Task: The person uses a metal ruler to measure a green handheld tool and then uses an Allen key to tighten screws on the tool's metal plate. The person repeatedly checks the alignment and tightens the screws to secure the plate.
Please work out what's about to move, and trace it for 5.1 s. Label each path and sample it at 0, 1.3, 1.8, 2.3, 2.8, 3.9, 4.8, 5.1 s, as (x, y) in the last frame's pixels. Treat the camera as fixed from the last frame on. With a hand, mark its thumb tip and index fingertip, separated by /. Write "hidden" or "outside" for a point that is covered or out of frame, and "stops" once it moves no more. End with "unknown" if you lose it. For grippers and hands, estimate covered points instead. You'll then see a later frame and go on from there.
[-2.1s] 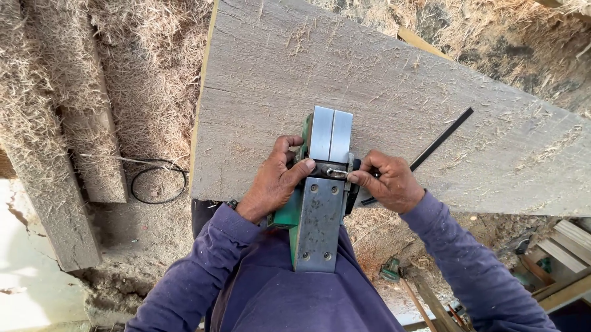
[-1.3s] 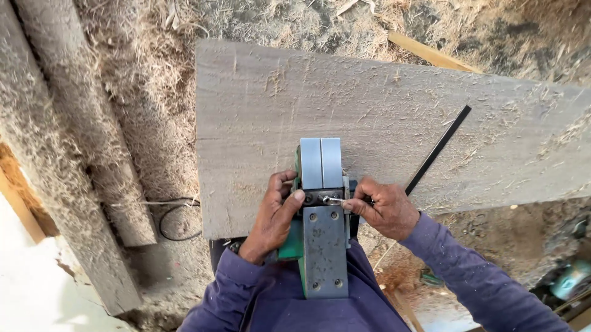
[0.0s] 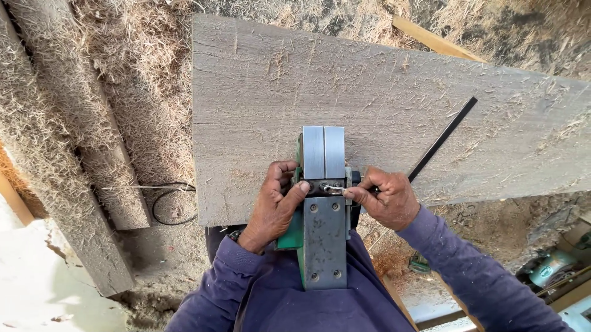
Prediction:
small metal wrench key: (339, 190) (349, 184) (345, 181) (346, 187) (358, 185) (345, 182) stops
right hand: (347, 197)/(361, 195) (356, 189)/(366, 191) (350, 184)/(361, 178) (354, 190)/(369, 200) (367, 187)/(383, 196) (348, 190)/(364, 184) (349, 190)/(365, 191) (348, 189)/(366, 189)

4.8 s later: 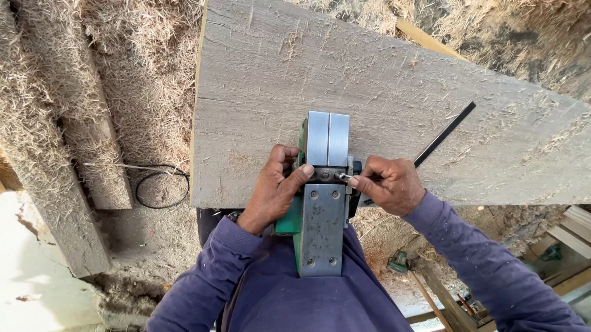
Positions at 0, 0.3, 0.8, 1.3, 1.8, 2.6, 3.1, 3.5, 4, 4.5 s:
small metal wrench key: (349, 178) (348, 176) (348, 180) (349, 180) (325, 180) (319, 171) (327, 174) (330, 173) (323, 172) (321, 169)
right hand: (352, 183)/(367, 186) (351, 182)/(368, 184) (350, 186)/(369, 189) (352, 183)/(367, 189) (333, 186)/(344, 179) (326, 173)/(334, 160) (336, 179)/(342, 179) (338, 180)/(341, 184) (334, 177)/(339, 168) (331, 170)/(340, 160)

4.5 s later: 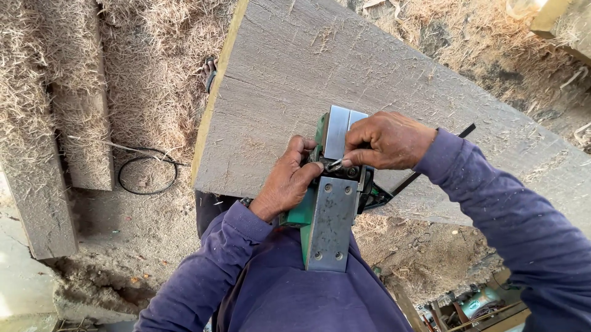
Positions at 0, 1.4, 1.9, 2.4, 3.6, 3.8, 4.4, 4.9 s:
small metal wrench key: (337, 165) (338, 169) (338, 171) (339, 171) (337, 170) (358, 163) (348, 167) (346, 170)
right hand: (347, 166)/(356, 159) (345, 173)/(356, 183) (344, 177)/(349, 186) (345, 178)/(349, 187) (341, 175)/(346, 193) (374, 170)/(382, 191) (355, 169)/(362, 173) (353, 173)/(364, 185)

